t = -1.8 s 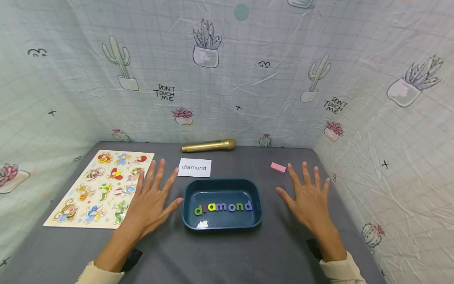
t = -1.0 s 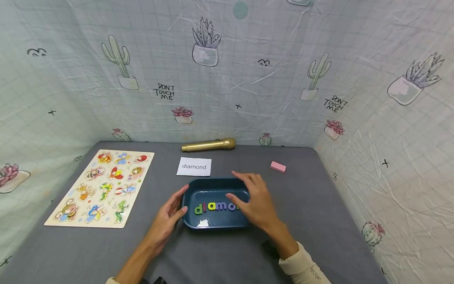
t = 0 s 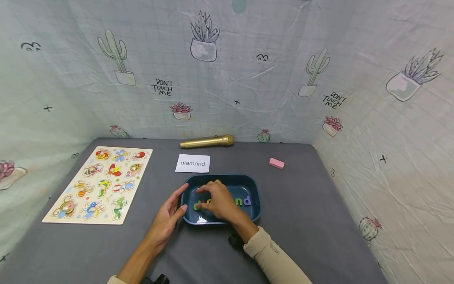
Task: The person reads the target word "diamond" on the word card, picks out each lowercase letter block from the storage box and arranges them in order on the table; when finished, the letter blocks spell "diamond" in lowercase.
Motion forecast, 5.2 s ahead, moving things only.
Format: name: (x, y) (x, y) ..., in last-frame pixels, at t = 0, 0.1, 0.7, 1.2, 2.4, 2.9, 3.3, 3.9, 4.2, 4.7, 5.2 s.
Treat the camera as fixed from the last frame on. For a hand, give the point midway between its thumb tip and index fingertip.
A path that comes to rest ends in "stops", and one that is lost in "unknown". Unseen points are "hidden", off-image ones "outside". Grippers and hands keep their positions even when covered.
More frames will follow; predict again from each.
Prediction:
green letter d: (196, 207) (196, 207) (197, 206) (197, 200) (240, 180) (262, 181) (264, 187) stops
right hand: (194, 201) (194, 203) (194, 207) (193, 202) (238, 181) (260, 182) (264, 186) (263, 184) (254, 180) (229, 187) (209, 199)

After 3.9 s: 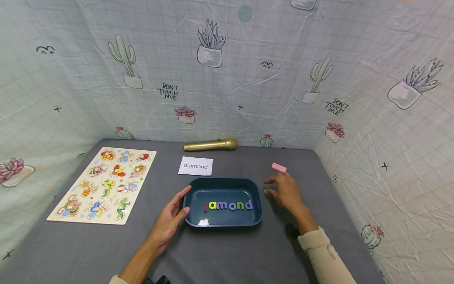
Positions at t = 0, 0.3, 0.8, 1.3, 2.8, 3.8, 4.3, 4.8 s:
red letter i: (206, 207) (206, 207) (206, 207) (206, 207) (206, 206) (240, 187) (261, 186) (274, 189)
right hand: (265, 188) (257, 183) (232, 190) (211, 201) (204, 206) (238, 189) (260, 187) (273, 190)

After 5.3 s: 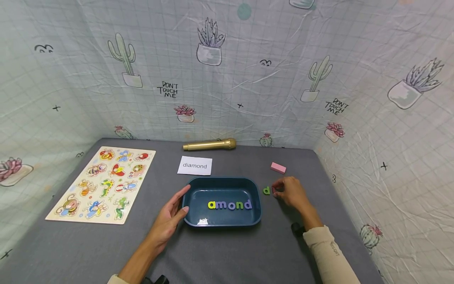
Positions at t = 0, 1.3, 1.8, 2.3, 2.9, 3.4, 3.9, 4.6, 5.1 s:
yellow letter a: (212, 205) (212, 205) (212, 205) (211, 205) (213, 200) (227, 189) (252, 182) (277, 186) (281, 190)
right hand: (273, 191) (221, 196) (208, 203) (208, 207) (210, 203) (225, 192) (250, 184) (276, 187) (280, 190)

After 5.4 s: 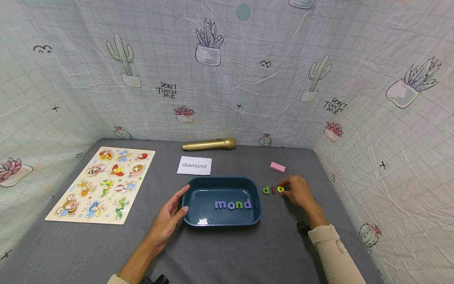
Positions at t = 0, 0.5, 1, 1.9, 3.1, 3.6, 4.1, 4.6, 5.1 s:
purple letter m: (221, 204) (221, 204) (221, 204) (221, 204) (226, 194) (244, 184) (269, 181) (285, 184) (290, 188)
right hand: (279, 190) (269, 183) (239, 191) (215, 204) (222, 195) (241, 186) (266, 183) (283, 185) (288, 188)

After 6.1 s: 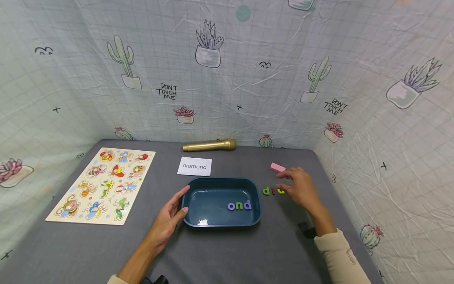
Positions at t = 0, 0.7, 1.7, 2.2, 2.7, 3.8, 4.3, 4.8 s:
purple letter o: (231, 207) (231, 207) (231, 206) (238, 193) (263, 183) (300, 190) stops
right hand: (276, 183) (237, 200) (226, 208) (235, 195) (260, 185) (299, 190) (297, 189) (272, 187)

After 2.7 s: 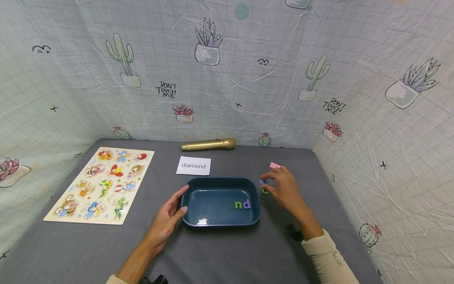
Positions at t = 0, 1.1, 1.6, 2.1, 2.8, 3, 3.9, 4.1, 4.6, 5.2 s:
purple letter o: (262, 182) (299, 189) stops
green letter n: (238, 205) (238, 205) (238, 205) (238, 205) (238, 205) (238, 205) (238, 204) (237, 204) (243, 194) (268, 183)
right hand: (260, 184) (298, 190) (296, 188) (272, 186) (240, 203) (235, 205) (232, 208) (232, 207) (239, 196) (264, 185)

